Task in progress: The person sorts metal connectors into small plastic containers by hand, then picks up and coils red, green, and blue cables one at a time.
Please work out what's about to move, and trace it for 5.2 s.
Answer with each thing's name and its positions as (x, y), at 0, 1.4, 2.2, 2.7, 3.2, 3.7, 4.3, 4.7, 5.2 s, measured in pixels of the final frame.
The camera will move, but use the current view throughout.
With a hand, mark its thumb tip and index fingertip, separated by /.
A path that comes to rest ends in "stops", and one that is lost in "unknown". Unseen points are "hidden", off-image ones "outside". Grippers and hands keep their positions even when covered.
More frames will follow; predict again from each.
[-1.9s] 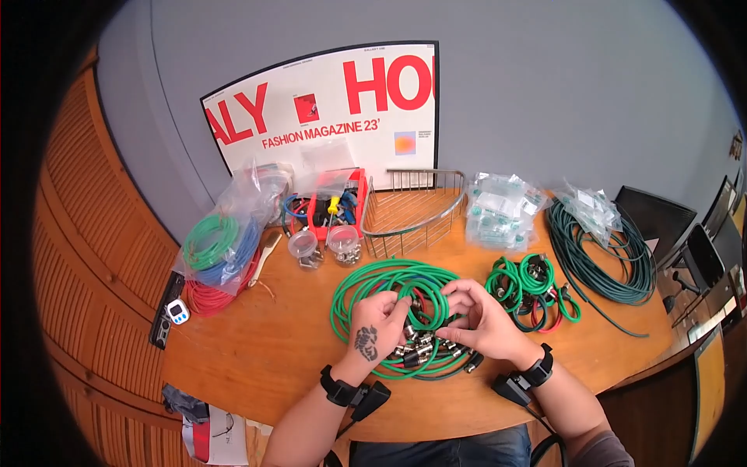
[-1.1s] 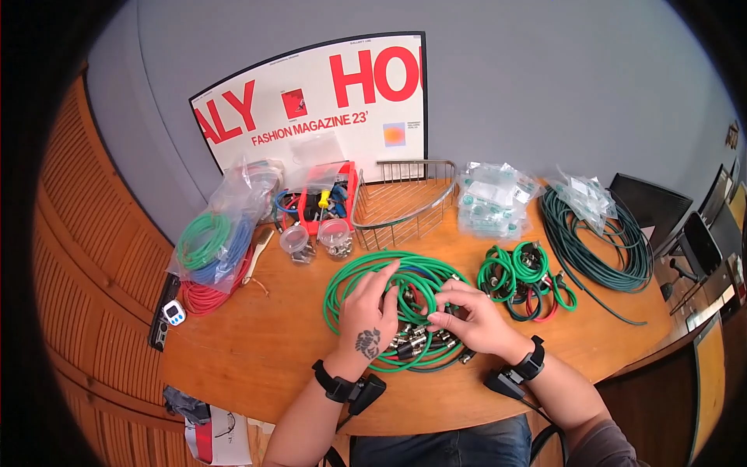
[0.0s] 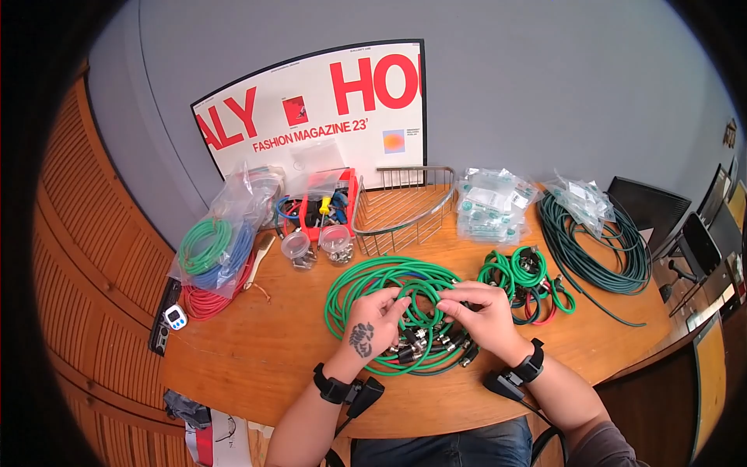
green cable with metal connectors: (420, 305) (421, 307) (418, 312) (420, 313) (419, 311) (415, 308) (411, 305) (405, 298) (405, 301)
left hand: (408, 300)/(409, 302) (411, 298)/(412, 296) (410, 300)/(411, 288) (410, 299)/(408, 288) (409, 298)/(408, 287) (405, 297)/(402, 288) (405, 295)/(410, 294) (387, 289)/(385, 280) (389, 290)/(388, 284)
right hand: (441, 308)/(437, 295) (441, 307)/(433, 287) (438, 313)/(428, 292) (443, 305)/(429, 291) (441, 305)/(425, 285) (438, 308)/(425, 290) (432, 314)/(423, 285) (433, 312)/(426, 296) (432, 319)/(426, 297)

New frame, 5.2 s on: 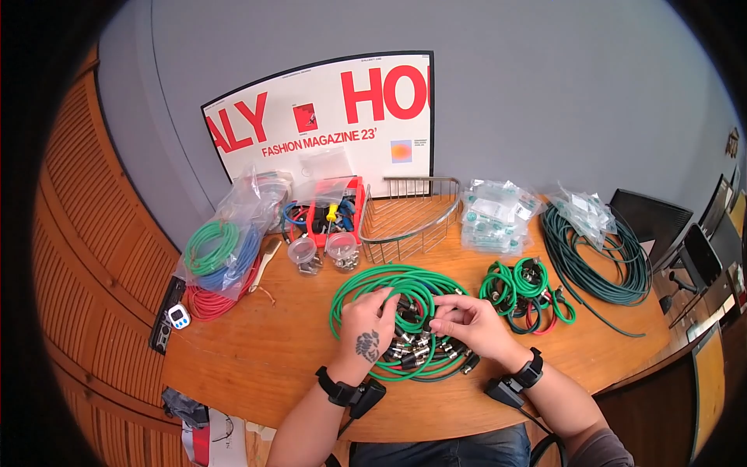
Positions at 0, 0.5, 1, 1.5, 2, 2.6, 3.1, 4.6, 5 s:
green cable with metal connectors: (410, 308) (424, 310) (426, 313) (428, 304) (430, 300) (432, 309) (433, 307) (526, 250) (532, 266)
left hand: (395, 298)/(394, 291) (411, 307)/(411, 298) (410, 307)/(410, 295) (407, 303)/(406, 289) (408, 305)/(408, 288) (413, 307)/(409, 286) (415, 308)/(413, 291) (405, 303)/(414, 289) (373, 288)/(382, 276)
right hand: (435, 326)/(431, 305) (432, 334)/(437, 324) (432, 331)/(437, 320) (440, 318)/(435, 313) (445, 309)/(435, 312) (435, 326)/(433, 311) (441, 318)/(439, 296) (542, 243)/(538, 235) (546, 252)/(544, 243)

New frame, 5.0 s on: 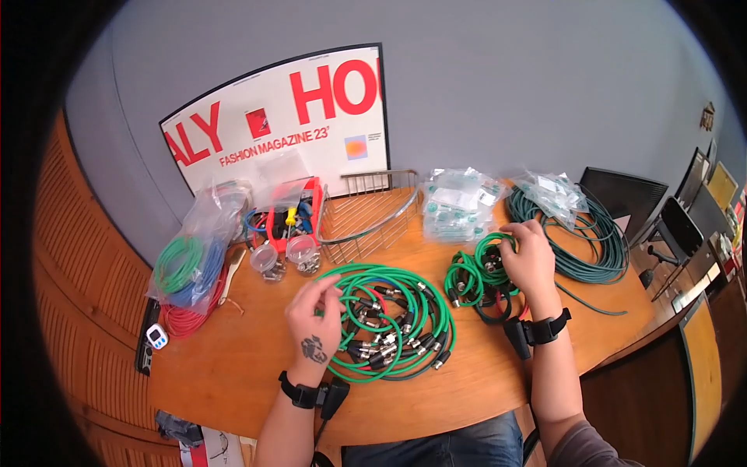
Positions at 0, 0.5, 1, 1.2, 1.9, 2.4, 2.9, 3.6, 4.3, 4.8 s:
green cable with metal connectors: hidden (363, 278) (334, 278) (354, 289) (389, 329) (386, 301) (387, 304) (377, 307) (382, 306) (383, 307)
left hand: (331, 290)/(338, 277) (333, 311)/(326, 306) (310, 279)/(313, 270) (334, 285)/(335, 277) (378, 319)/(381, 306) (361, 293)/(359, 287) (373, 301)/(382, 300) (357, 297)/(354, 313) (368, 301)/(371, 319) (367, 300)/(372, 315)
right hand: (509, 238)/(507, 229) (423, 302)/(418, 294) (404, 315)/(393, 287) (410, 305)/(399, 291) (416, 305)/(406, 299) (415, 301)/(401, 275) (416, 302)/(403, 270) (409, 308)/(404, 296) (407, 309)/(406, 281) (404, 315)/(402, 302)

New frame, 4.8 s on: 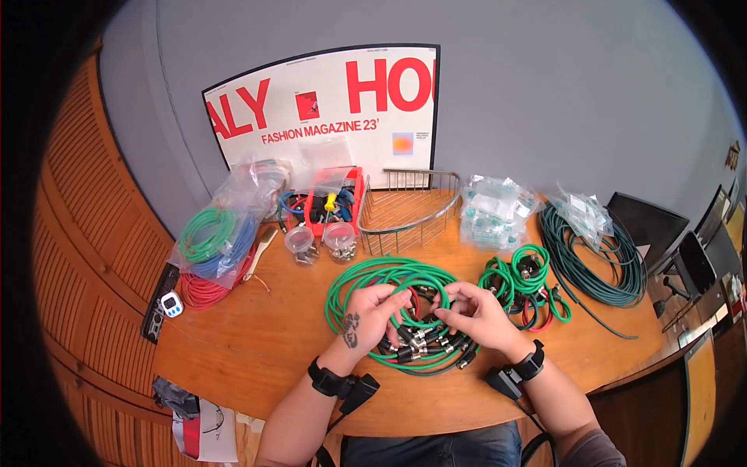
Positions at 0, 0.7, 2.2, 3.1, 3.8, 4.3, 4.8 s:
green cable with metal connectors: (421, 301) (422, 299) (429, 292) (453, 295) (554, 311) stops
left hand: (408, 292)/(409, 308) (401, 284)/(406, 301) (405, 289)/(408, 273) (406, 294)/(411, 284) (396, 293)/(405, 286) (367, 276)/(372, 267) (366, 284)/(359, 279)
right hand: (440, 311)/(440, 299) (442, 327)/(433, 308) (447, 298)/(440, 292) (467, 284)/(461, 270) (560, 294)/(556, 287) (528, 284)/(521, 278) (440, 307)/(439, 290)

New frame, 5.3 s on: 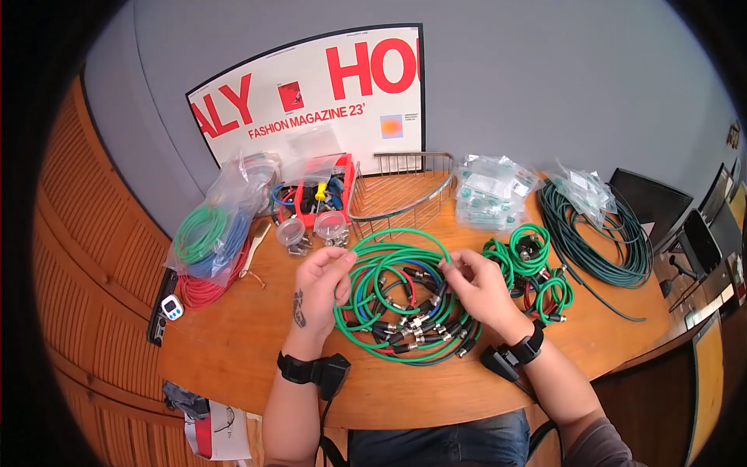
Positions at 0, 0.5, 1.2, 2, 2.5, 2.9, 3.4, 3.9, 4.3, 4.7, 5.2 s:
green cable with metal connectors: (402, 236) (431, 212) (395, 257) (404, 272) (407, 276) (410, 278) (410, 275) (420, 278) (410, 272) (413, 273) (418, 278)
left hand: (351, 257)/(352, 258) (397, 299)/(400, 292) (366, 262)/(384, 255) (381, 273)/(374, 253) (391, 281)/(385, 268) (395, 284)/(391, 269) (391, 279)/(386, 265) (402, 286)/(394, 269) (390, 277)/(385, 265) (398, 281)/(391, 269) (396, 281)/(391, 270)
right hand: (446, 273)/(446, 261) (496, 233)/(490, 228) (435, 281)/(418, 274) (429, 284)/(420, 285) (435, 283)/(432, 245) (435, 283)/(429, 246) (441, 280)/(442, 247) (444, 271)/(443, 253) (436, 283)/(430, 251) (436, 278)/(436, 245) (417, 317)/(427, 243)

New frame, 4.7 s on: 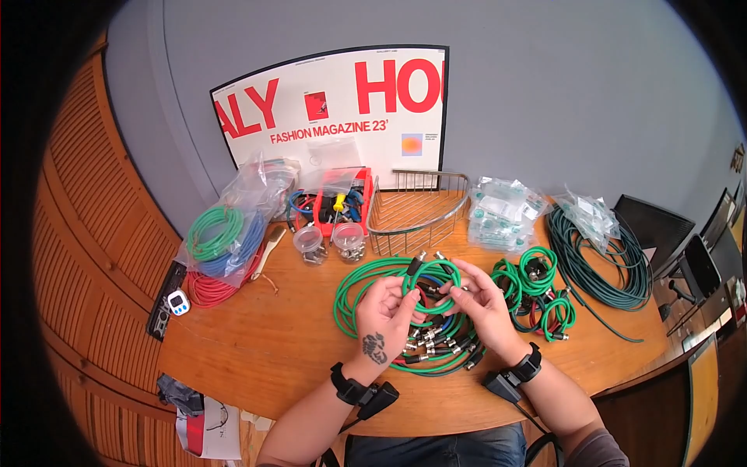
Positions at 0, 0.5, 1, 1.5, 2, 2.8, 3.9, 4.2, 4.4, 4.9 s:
green cable with metal connectors: (432, 287) (437, 292) (446, 289) (442, 292) (445, 295) (530, 324) (515, 330) (515, 330) hidden hidden
green cable with metal connectors: hidden hidden hidden hidden hidden (393, 260) (417, 239) (418, 228) (420, 222) (434, 201)
left hand: (417, 294)/(410, 283) (415, 294)/(410, 283) (412, 291)/(413, 280) (415, 297)/(423, 278) (420, 298)/(421, 281) (394, 283)/(400, 274) (380, 270)/(378, 266) (385, 275)/(382, 260) (374, 271)/(375, 258) (373, 263)/(380, 258)
right hand: (453, 293)/(453, 262) (433, 329)/(446, 260) (434, 318)/(458, 264) (433, 323)/(451, 262) (456, 296)/(454, 268) (530, 324)/(526, 312) (479, 274)/(471, 268) (467, 285)/(464, 273) (466, 289)/(480, 254) (493, 267)/(501, 240)

